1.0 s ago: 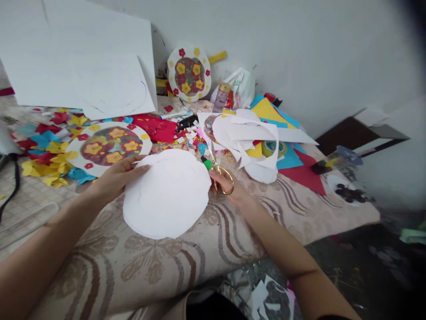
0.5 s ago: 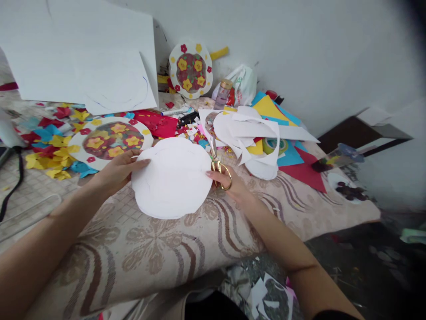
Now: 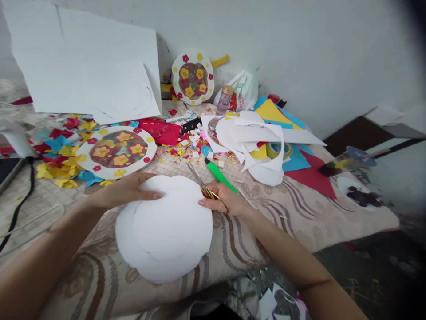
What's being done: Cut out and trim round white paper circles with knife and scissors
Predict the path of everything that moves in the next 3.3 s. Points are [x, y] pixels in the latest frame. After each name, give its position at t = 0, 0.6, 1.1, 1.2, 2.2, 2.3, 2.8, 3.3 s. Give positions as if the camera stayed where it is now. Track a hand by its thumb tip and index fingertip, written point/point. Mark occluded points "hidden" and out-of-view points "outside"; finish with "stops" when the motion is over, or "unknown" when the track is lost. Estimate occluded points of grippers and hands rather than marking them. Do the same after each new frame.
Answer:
white scalloped paper circle: [164, 228] [172, 202] [174, 201] [174, 201] [164, 202] stops
gold-handled scissors: [206, 190] [210, 176] [210, 176] [210, 176] [218, 185] stops
left hand: [163, 194]/[166, 184] [163, 178]/[164, 173] [165, 179]/[164, 170] [166, 179]/[164, 169] [156, 176]/[154, 176] stops
right hand: [197, 203]/[211, 202] [207, 181]/[214, 180] [207, 180]/[215, 179] [207, 180]/[215, 180] [212, 192]/[224, 192] [212, 192]/[224, 192] [212, 191]/[223, 189] [211, 190]/[223, 188]

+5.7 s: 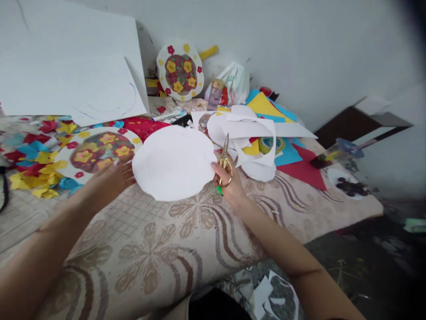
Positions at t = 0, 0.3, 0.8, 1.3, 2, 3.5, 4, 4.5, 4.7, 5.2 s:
white scalloped paper circle: [174, 164] [170, 163] [169, 170] [169, 172] [169, 174] [168, 174] [168, 176] [162, 170] [161, 167] [165, 168]
gold-handled scissors: [225, 162] [220, 168] [220, 221] [208, 218] [207, 220] [204, 220] [203, 220] [204, 202] [222, 166] [221, 166]
left hand: [131, 154]/[141, 156] [163, 179]/[159, 169] [146, 168]/[149, 162] [147, 170]/[149, 159] [146, 171]/[150, 161] [146, 173]/[148, 160] [146, 174]/[149, 161] [141, 168]/[144, 160] [141, 168]/[143, 159] [146, 170]/[147, 164]
right hand: [211, 162]/[217, 171] [207, 167]/[213, 178] [227, 229]/[227, 237] [208, 224]/[216, 235] [204, 228]/[216, 233] [197, 234]/[215, 230] [193, 232]/[212, 232] [194, 211]/[209, 213] [215, 166]/[213, 178] [217, 164]/[214, 176]

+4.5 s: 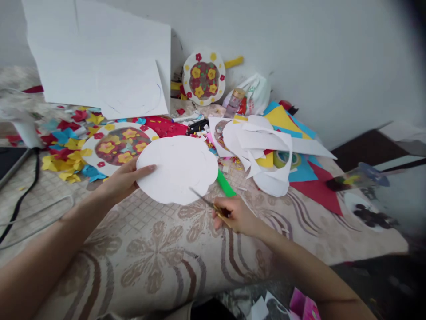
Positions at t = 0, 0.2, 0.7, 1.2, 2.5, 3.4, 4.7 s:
white scalloped paper circle: [177, 170] [177, 168] [181, 169] [181, 169] hidden [187, 180] [188, 183]
gold-handled scissors: [216, 209] [238, 174] [236, 175] [236, 175] [235, 182] [239, 180] [245, 180]
right hand: [207, 217]/[220, 220] [232, 174]/[227, 186] [233, 172]/[227, 183] [234, 173]/[230, 186] [229, 187]/[238, 192] [228, 185]/[244, 191] [237, 182]/[245, 192]

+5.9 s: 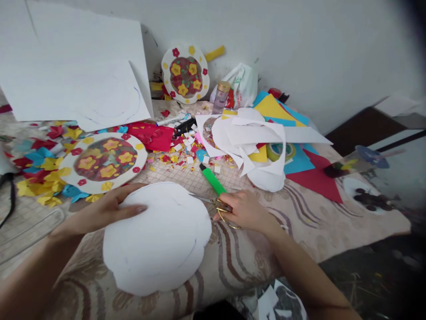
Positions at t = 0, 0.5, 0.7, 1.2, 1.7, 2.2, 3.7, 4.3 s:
white scalloped paper circle: [158, 238] [158, 239] [159, 240] [172, 244] [187, 236] [176, 241] [170, 239] [167, 241]
gold-handled scissors: [219, 206] [221, 206] [225, 203] [216, 203] [218, 200] [205, 202] [199, 201] [196, 202]
left hand: [149, 207]/[156, 191] [149, 206]/[156, 192] [150, 205]/[158, 191] [152, 211]/[162, 198] [109, 219]/[112, 226] outside outside outside
right hand: [214, 213]/[224, 211] [214, 210]/[225, 210] [215, 205]/[229, 208] [203, 212]/[211, 213] [206, 209]/[216, 212] [193, 213]/[203, 214] [186, 213]/[194, 215] [183, 211]/[192, 215]

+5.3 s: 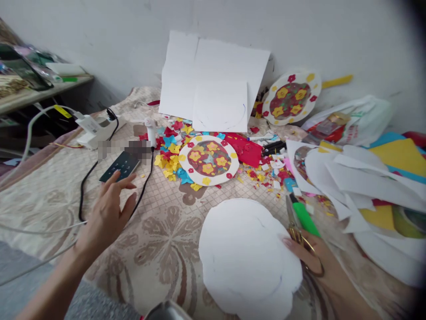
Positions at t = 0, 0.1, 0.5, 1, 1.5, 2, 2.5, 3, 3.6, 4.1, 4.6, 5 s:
white scalloped paper circle: [250, 259] [249, 259] [250, 263] [241, 256] [236, 250] [234, 251] [235, 261] [237, 260] [237, 251] [237, 253] stops
gold-handled scissors: [297, 236] [298, 237] [303, 237] [298, 232] [298, 227] [293, 226] [289, 232] [291, 231] [297, 230] stops
left hand: [134, 195]/[136, 190] [142, 196]/[144, 193] [185, 204]/[186, 200] [221, 193]/[219, 185] [230, 199]/[224, 192] [230, 199]/[225, 194] [209, 188]/[200, 197] [203, 184]/[200, 182] [213, 189]/[209, 191] [153, 161]/[143, 147] [143, 158]/[124, 141] [142, 159]/[125, 141]
right hand: [281, 237]/[281, 245] [280, 237]/[280, 244] [285, 238]/[286, 245] [282, 233]/[284, 242] [293, 225]/[282, 239] [279, 228]/[278, 235] [273, 234]/[274, 240] [274, 233]/[276, 238] stops

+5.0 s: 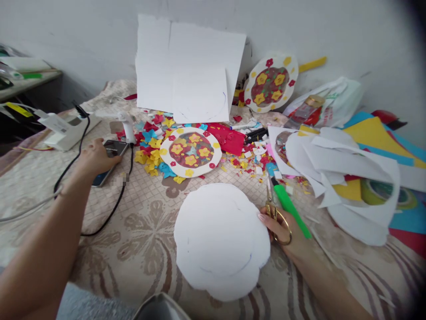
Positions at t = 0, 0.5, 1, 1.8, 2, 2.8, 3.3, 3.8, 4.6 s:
white scalloped paper circle: [222, 241] [222, 241] [222, 241] [222, 241] [222, 241] [222, 240] [222, 239] [221, 239] [222, 229]
gold-handled scissors: [274, 212] [274, 212] [273, 212] [274, 211] [274, 211] [274, 211] [273, 210] [272, 210] [282, 210]
left hand: [121, 157]/[100, 140] [122, 157]/[100, 140] [115, 149]/[94, 140] [114, 149]/[94, 142] [109, 146]/[90, 138] [114, 152]/[93, 142] [117, 153]/[97, 143] [116, 149]/[94, 141] [210, 182]/[207, 172]
right hand: [256, 214]/[260, 219] [256, 214]/[260, 219] [256, 213]/[260, 220] [257, 214]/[259, 219] [257, 214]/[260, 218] [257, 213]/[260, 220] [256, 213]/[259, 217] [256, 213]/[259, 218] [265, 211]/[265, 217]

